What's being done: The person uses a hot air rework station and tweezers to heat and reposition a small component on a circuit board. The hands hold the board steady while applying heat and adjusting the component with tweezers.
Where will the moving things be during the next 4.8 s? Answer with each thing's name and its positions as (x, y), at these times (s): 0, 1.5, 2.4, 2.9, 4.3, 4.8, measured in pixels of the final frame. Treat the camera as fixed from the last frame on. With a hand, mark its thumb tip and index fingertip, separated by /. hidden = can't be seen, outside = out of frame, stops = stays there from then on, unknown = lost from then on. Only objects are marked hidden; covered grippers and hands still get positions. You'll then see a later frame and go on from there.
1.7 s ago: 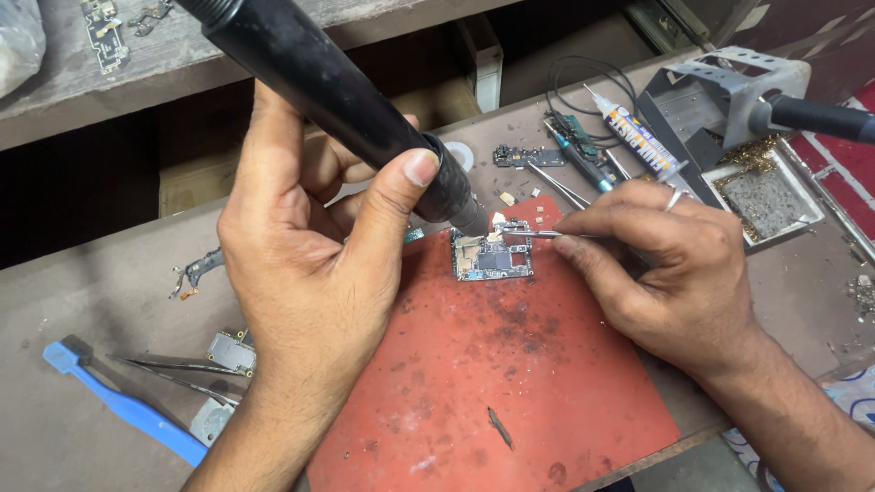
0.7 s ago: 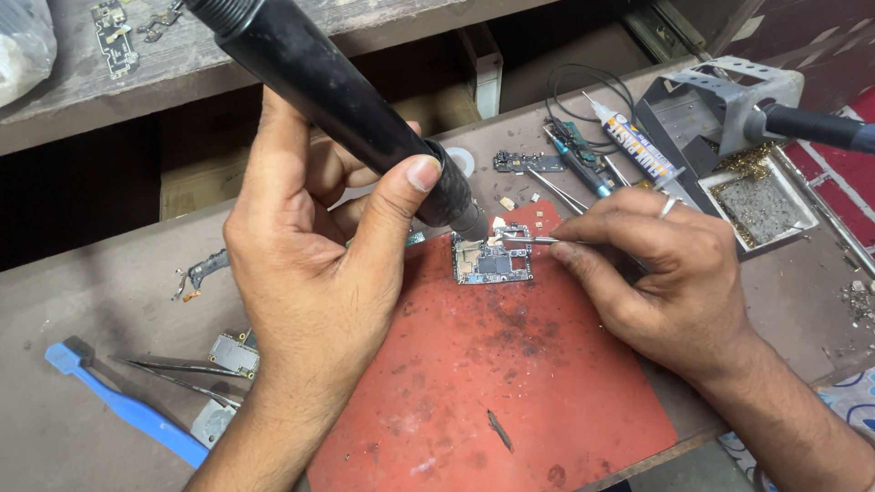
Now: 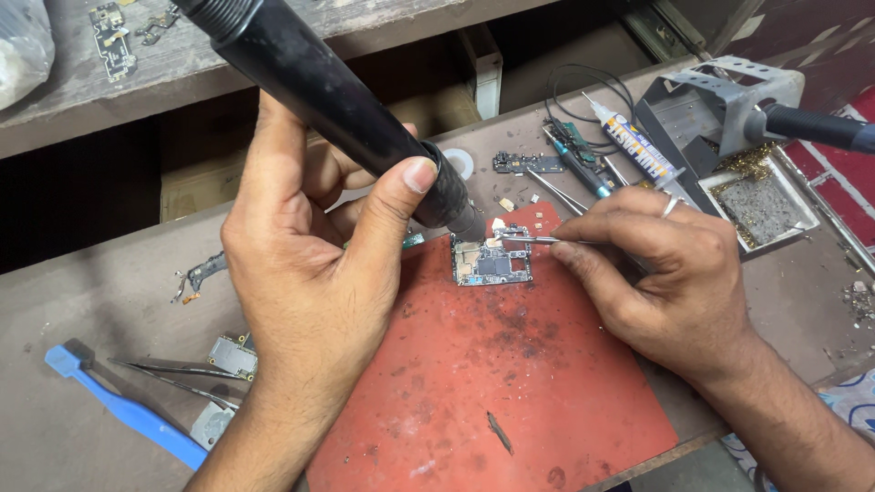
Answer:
left hand: (421, 162)/(304, 40) (432, 174)/(311, 46) (432, 173)/(316, 50) (428, 169)/(307, 45) (426, 168)/(322, 56) (427, 173)/(312, 56)

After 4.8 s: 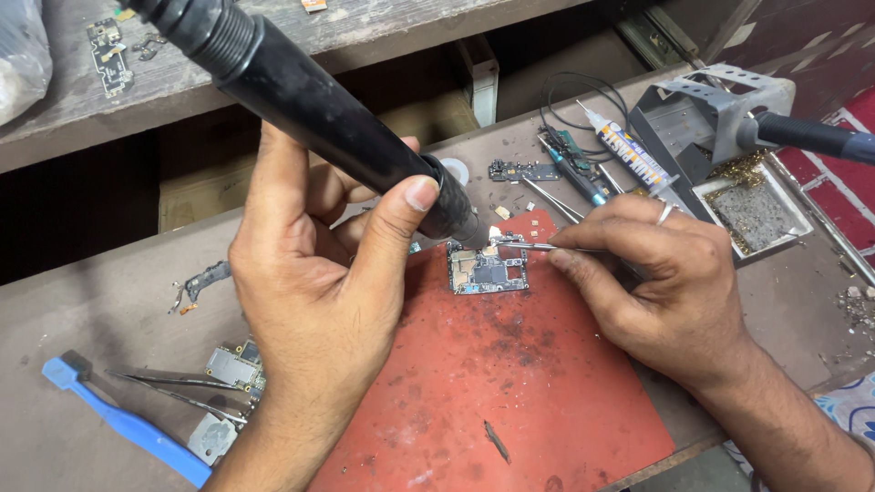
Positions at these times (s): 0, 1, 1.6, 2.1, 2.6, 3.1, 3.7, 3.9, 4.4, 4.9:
left hand: (419, 184)/(304, 70) (422, 184)/(313, 71) (422, 185)/(319, 73) (424, 183)/(322, 69) (423, 184)/(323, 74) (423, 186)/(321, 75) (425, 184)/(333, 76) (424, 186)/(325, 73) (415, 183)/(306, 71) (418, 184)/(303, 71)

